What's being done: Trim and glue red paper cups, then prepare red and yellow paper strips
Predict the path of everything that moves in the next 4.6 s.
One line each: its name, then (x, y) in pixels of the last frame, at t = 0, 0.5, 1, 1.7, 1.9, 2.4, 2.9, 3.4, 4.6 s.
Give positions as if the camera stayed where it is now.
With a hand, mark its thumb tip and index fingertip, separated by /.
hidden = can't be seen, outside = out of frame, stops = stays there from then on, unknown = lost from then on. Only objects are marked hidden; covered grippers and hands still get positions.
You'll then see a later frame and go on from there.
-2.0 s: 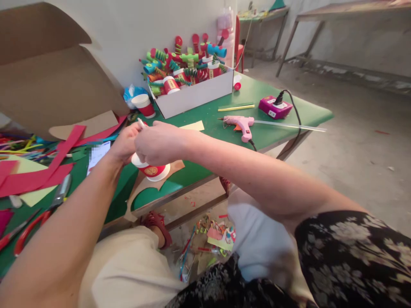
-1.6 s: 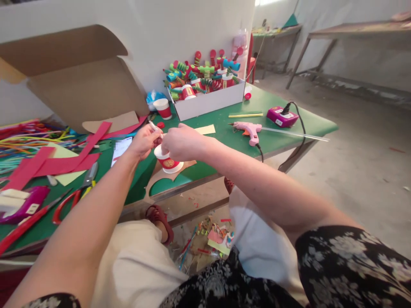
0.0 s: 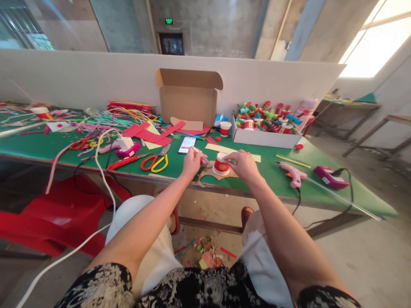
white pen: (202, 157) (203, 161) (212, 169) (224, 177) (224, 178) (222, 175) (235, 180) (241, 183) (206, 152)
left hand: (201, 151)/(199, 153) (202, 158)/(200, 161) (208, 166)/(206, 168) (214, 174)/(214, 175) (215, 175)/(215, 176) (207, 168)/(203, 170) (224, 178)/(221, 178) (228, 180)/(228, 177) (197, 147)/(193, 148)

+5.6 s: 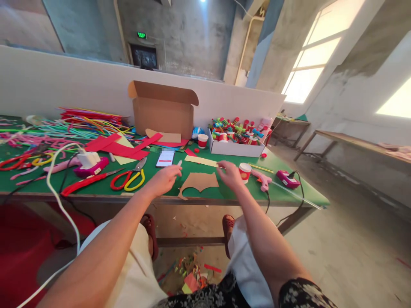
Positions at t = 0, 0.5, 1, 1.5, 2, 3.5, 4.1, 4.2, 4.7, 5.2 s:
white pen: (179, 164) (176, 177) stops
brown cardboard piece: (200, 181) (196, 182) (196, 181) (200, 184) (201, 185) (245, 163) (220, 172) (218, 172) (219, 172) (214, 176)
scissors with red and yellow handles: (130, 177) (130, 177) (137, 173) (131, 160) (177, 172) (190, 188) (191, 201) (190, 201) (191, 203) (189, 200)
left hand: (174, 177)/(181, 178) (173, 188)/(184, 181) (130, 182)/(130, 174) (135, 176)/(127, 167) (166, 180)/(169, 168) (200, 192)/(193, 184) (190, 203)/(193, 196) (191, 201)/(192, 196) (190, 201)/(190, 199) (185, 202)/(187, 197)
right hand: (220, 168)/(218, 162) (203, 179)/(209, 174) (203, 179)/(212, 178) (211, 182)/(212, 177) (216, 183)/(217, 186) (236, 164)/(235, 163) (219, 172)/(215, 170) (218, 173)/(214, 171) (219, 173)/(215, 169) (216, 176)/(211, 172)

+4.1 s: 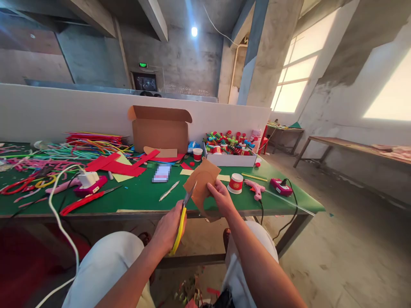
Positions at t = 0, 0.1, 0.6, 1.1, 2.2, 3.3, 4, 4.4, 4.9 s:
brown cardboard piece: (202, 182) (202, 183) (202, 182) (199, 186) (198, 193) (198, 198) (199, 206) (195, 219) (173, 191)
scissors with red and yellow handles: (182, 214) (182, 213) (183, 216) (181, 212) (178, 215) (173, 218) (174, 221) (165, 212) (141, 195)
left hand: (183, 215)/(186, 208) (183, 214)/(185, 208) (182, 213)/(183, 211) (177, 215)/(180, 210) (174, 218)/(178, 209) (171, 221)/(174, 214) (176, 221)/(178, 215) (180, 207)/(176, 201) (160, 191)/(150, 188)
right hand: (207, 183)/(206, 181) (206, 184)/(204, 182) (208, 184)/(205, 180) (205, 187)/(202, 183) (203, 193)/(199, 189) (202, 198)/(198, 196) (201, 206)/(203, 208) (192, 217)/(202, 216) (222, 178)/(214, 184)

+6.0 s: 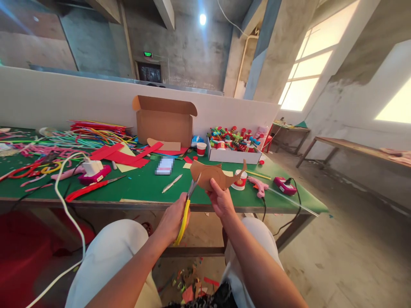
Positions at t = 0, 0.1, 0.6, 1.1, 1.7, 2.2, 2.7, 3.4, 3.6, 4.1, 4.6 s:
brown cardboard piece: (211, 176) (209, 177) (208, 178) (205, 180) (212, 182) (209, 189) (202, 196) (199, 194) (199, 194) (201, 193) (204, 199)
scissors with red and yellow handles: (186, 208) (186, 206) (186, 207) (183, 206) (174, 201) (179, 206) (179, 213) (180, 211) (181, 211) (185, 210) (182, 213)
left hand: (187, 209)/(189, 204) (187, 206)/(189, 202) (187, 204)/(187, 202) (186, 202)/(187, 202) (183, 197)/(181, 194) (179, 207)/(181, 204) (179, 212)/(180, 210) (179, 214)/(182, 208) (181, 211)/(182, 207) stops
right hand: (210, 179)/(213, 176) (208, 180)/(210, 177) (209, 181)/(210, 177) (204, 184)/(205, 181) (208, 186)/(210, 179) (210, 193)/(209, 185) (205, 191)/(204, 192) (202, 190)/(205, 194) (203, 192)/(207, 196) (204, 190)/(209, 195) (205, 193)/(214, 198)

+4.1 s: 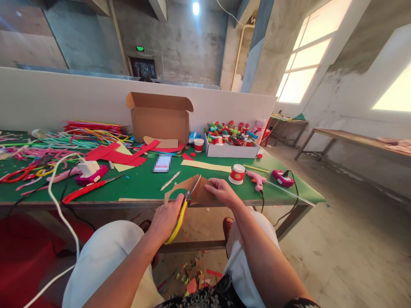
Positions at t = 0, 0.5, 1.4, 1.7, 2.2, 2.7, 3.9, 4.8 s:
brown cardboard piece: (198, 190) (201, 195) (208, 174) (211, 172) (209, 172) (206, 174) stops
scissors with red and yellow handles: (183, 207) (181, 210) (176, 202) (179, 202) (183, 203) (185, 201) stops
left hand: (179, 209)/(181, 205) (180, 208)/(182, 203) (183, 198)/(182, 196) (183, 198)/(184, 195) (184, 201)/(184, 199) (183, 202)/(184, 196) (182, 202)/(184, 197) (181, 205)/(184, 200)
right hand: (201, 186)/(207, 191) (202, 189)/(211, 194) (210, 175)/(211, 172) (208, 175)/(214, 173) (206, 176)/(210, 174) (203, 179)/(206, 175) (198, 183)/(203, 179) (201, 183)/(204, 178)

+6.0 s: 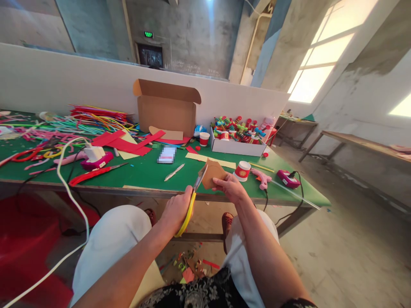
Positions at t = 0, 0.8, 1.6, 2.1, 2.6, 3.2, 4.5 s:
brown cardboard piece: (213, 174) (213, 179) (214, 180) (213, 173) (211, 177) (212, 178) (210, 183)
right hand: (212, 180)/(212, 175) (213, 184)/(211, 178) (215, 185)/(213, 180) (214, 170)/(212, 168) (212, 174)/(211, 175) (213, 175)/(211, 173) (213, 181)/(208, 177)

